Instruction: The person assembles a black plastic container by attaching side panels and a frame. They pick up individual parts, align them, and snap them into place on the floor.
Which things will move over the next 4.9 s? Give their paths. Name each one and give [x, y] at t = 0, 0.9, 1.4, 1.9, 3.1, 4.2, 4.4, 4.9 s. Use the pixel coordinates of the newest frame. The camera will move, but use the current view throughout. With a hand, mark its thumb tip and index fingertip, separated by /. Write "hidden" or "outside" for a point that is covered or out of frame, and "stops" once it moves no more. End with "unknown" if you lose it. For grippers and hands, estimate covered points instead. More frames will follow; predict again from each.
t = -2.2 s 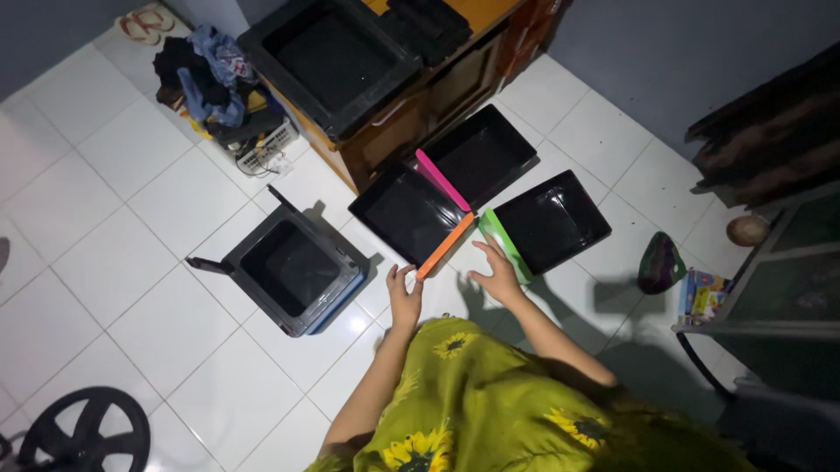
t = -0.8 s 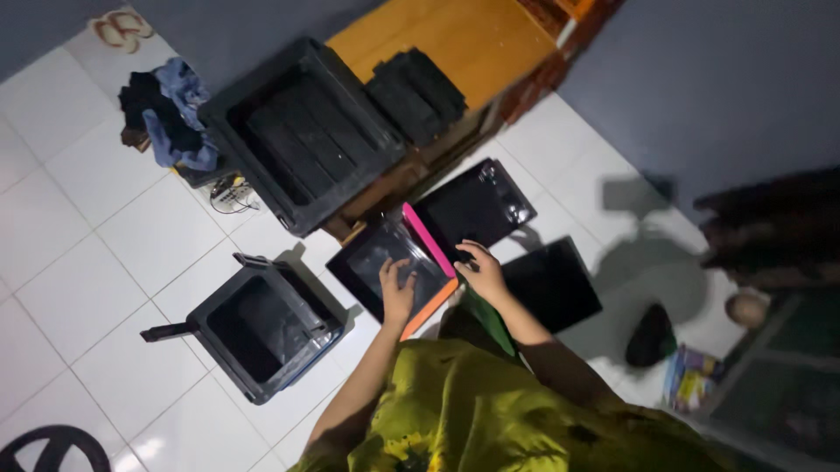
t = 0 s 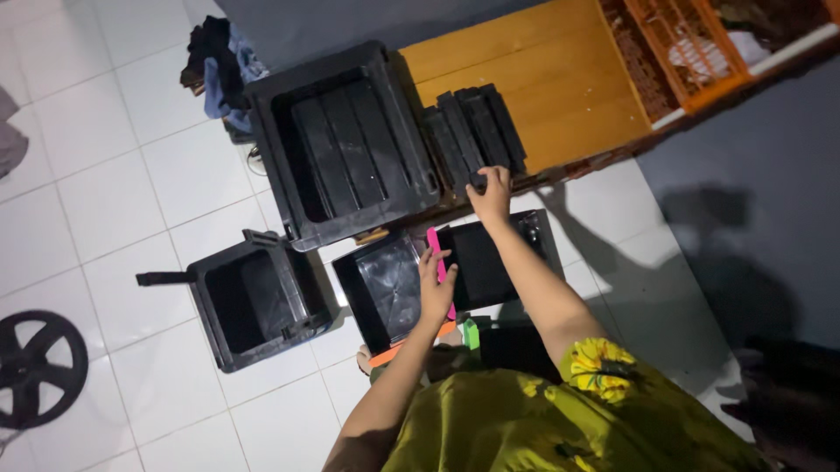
black plastic support post: [454, 142] [455, 132] [442, 164] [381, 253] outside outside outside outside
left hand: [455, 268]/[448, 253] [447, 266]/[440, 252] [435, 272]/[427, 259] [394, 301]/[386, 288] outside outside outside outside/[128, 468]
right hand: [469, 186]/[481, 172] [466, 172]/[476, 159] [451, 212]/[462, 196] [413, 297]/[418, 274] outside outside outside outside

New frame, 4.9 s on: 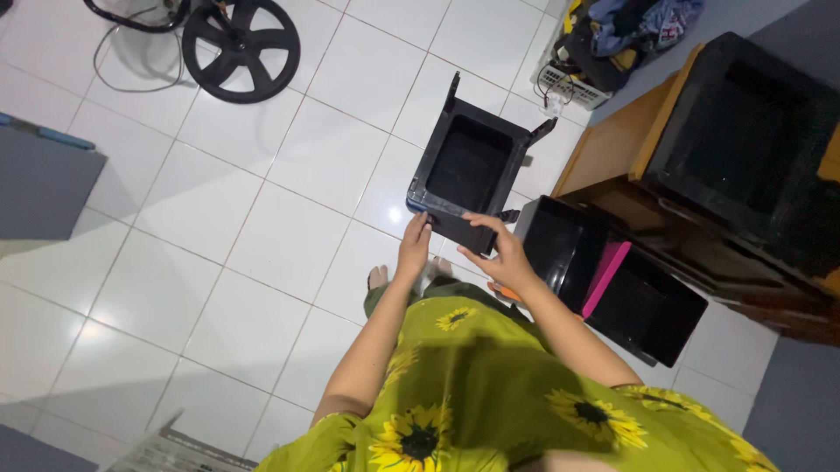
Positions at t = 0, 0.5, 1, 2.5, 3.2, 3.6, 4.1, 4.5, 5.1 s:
black plastic support post: [459, 229] [429, 217] [437, 196] [426, 191] [425, 185] stops
left hand: [428, 226]/[425, 213] [416, 210]/[418, 201] [426, 208]/[431, 203] [431, 186]/[429, 185] [429, 173]/[428, 175] [424, 173]/[426, 173] [418, 173]/[421, 169] stops
right hand: [460, 251]/[473, 224] [411, 225]/[425, 205] [427, 197]/[433, 181] [433, 175]/[427, 171] [424, 174]/[423, 167] [420, 171]/[422, 163] [414, 172]/[417, 163] [415, 169]/[417, 162] [416, 186]/[429, 162]

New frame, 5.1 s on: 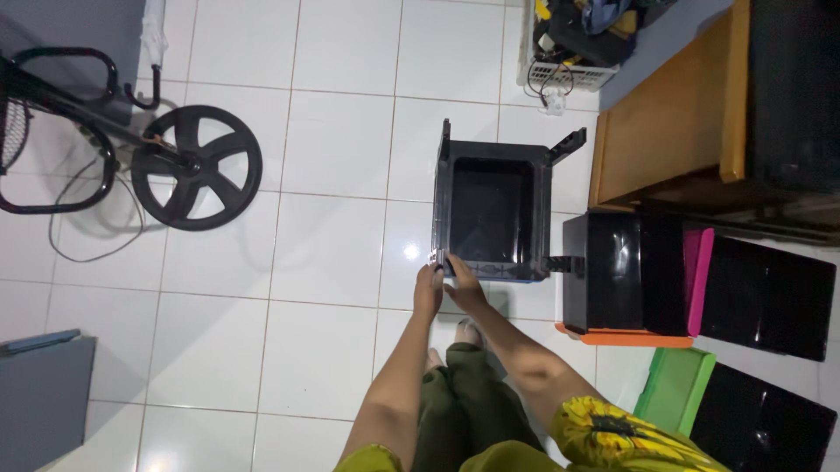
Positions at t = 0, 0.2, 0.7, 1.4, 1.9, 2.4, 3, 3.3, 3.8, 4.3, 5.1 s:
black plastic support post: [441, 267] [467, 283] stops
black rectangular plastic frame: [803, 85] [803, 85] [803, 85] [803, 85] [803, 85] [803, 85] [803, 85] [803, 85] [788, 137] [767, 156] [774, 161]
left hand: [443, 266]/[438, 255] [450, 281]/[443, 269] [461, 333]/[457, 311] [542, 432]/[540, 409] [639, 437]/[642, 418] [801, 435]/[803, 419] outside outside outside/[831, 177] outside/[828, 160] outside
right hand: [442, 285]/[447, 251] [445, 294]/[455, 260] [486, 338]/[500, 300] outside/[646, 427] outside/[817, 466] outside outside outside outside outside outside

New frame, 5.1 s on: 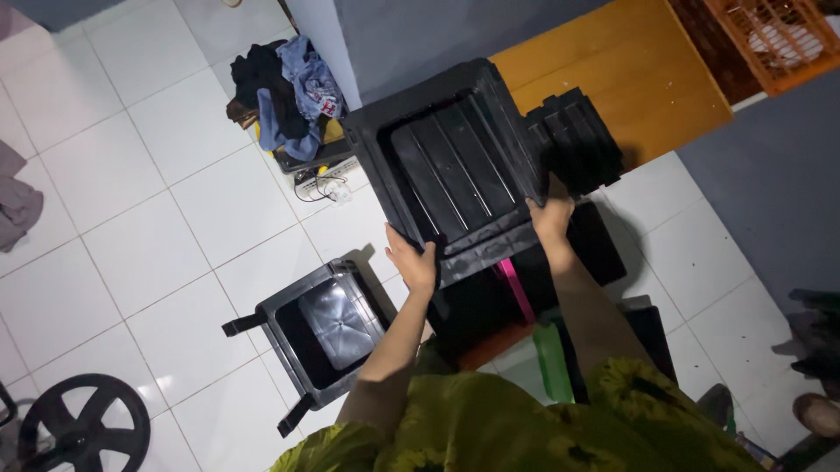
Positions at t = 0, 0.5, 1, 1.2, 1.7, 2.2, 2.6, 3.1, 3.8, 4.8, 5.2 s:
black rectangular plastic frame: [450, 170] [453, 193] [439, 253] [433, 287] [421, 358] [382, 407] [321, 446] [289, 459] [284, 411] [292, 338] [293, 337]
left hand: [432, 244]/[386, 225] [418, 269]/[368, 245] [402, 343]/[347, 320] [400, 382]/[343, 362] [398, 460]/[336, 448] outside outside outside outside [274, 396]/[240, 383] [275, 395]/[241, 383]
right hand: [528, 199]/[550, 171] [528, 229]/[559, 195] [527, 292]/[554, 256] [527, 322]/[553, 286] [521, 383]/[553, 338] [484, 421]/[506, 374] [424, 455]/[437, 407] outside/[399, 424] [365, 425]/[375, 386] [356, 354]/[364, 326] [356, 354]/[364, 326]

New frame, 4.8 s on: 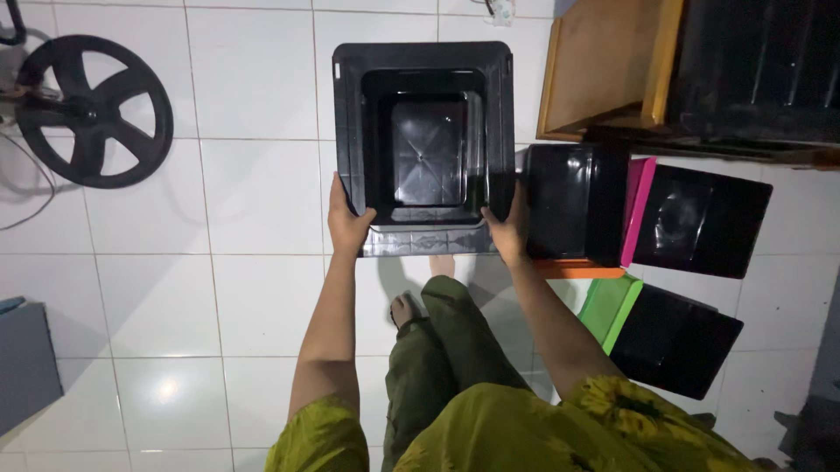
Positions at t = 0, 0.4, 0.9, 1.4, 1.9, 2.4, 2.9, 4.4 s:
left hand: [371, 210]/[335, 172] [371, 209]/[335, 172] [370, 209]/[335, 172] [370, 208]/[333, 171] [367, 211]/[332, 170] [367, 212]/[331, 171] [361, 218]/[335, 209] [366, 217]/[356, 189]
right hand: [483, 211]/[518, 183] [482, 211]/[516, 183] [482, 208]/[515, 181] [481, 210]/[514, 181] [478, 213]/[513, 183] [477, 217]/[511, 187] [493, 213]/[505, 220] [492, 192]/[514, 165]

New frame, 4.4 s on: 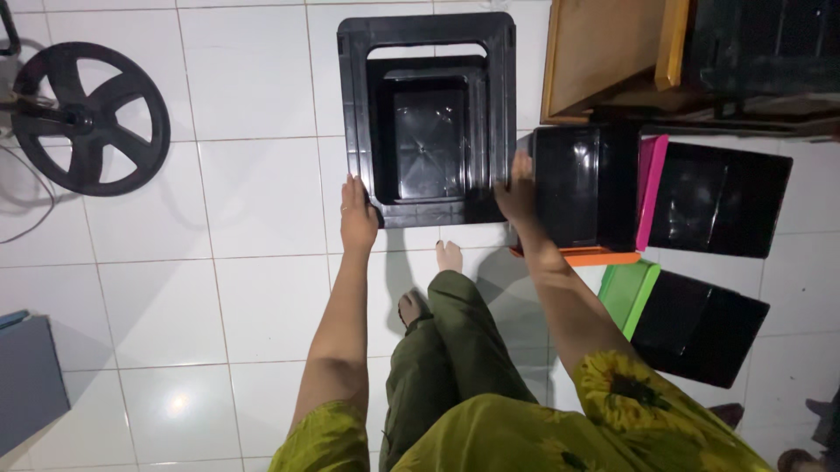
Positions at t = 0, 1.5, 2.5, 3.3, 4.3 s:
black rectangular plastic frame: [428, 122] [432, 118] [436, 161] stops
black drawer with orange front: [584, 191] [584, 191] [584, 191] [584, 191] [591, 221]
left hand: [367, 207]/[356, 178] [367, 197]/[355, 160] [473, 338]/[477, 315] [561, 339]/[568, 319] [525, 292]/[524, 272]
right hand: [496, 178]/[518, 147] [492, 155]/[503, 122] [566, 300]/[585, 278] [593, 317]/[608, 297] [593, 299]/[595, 292]

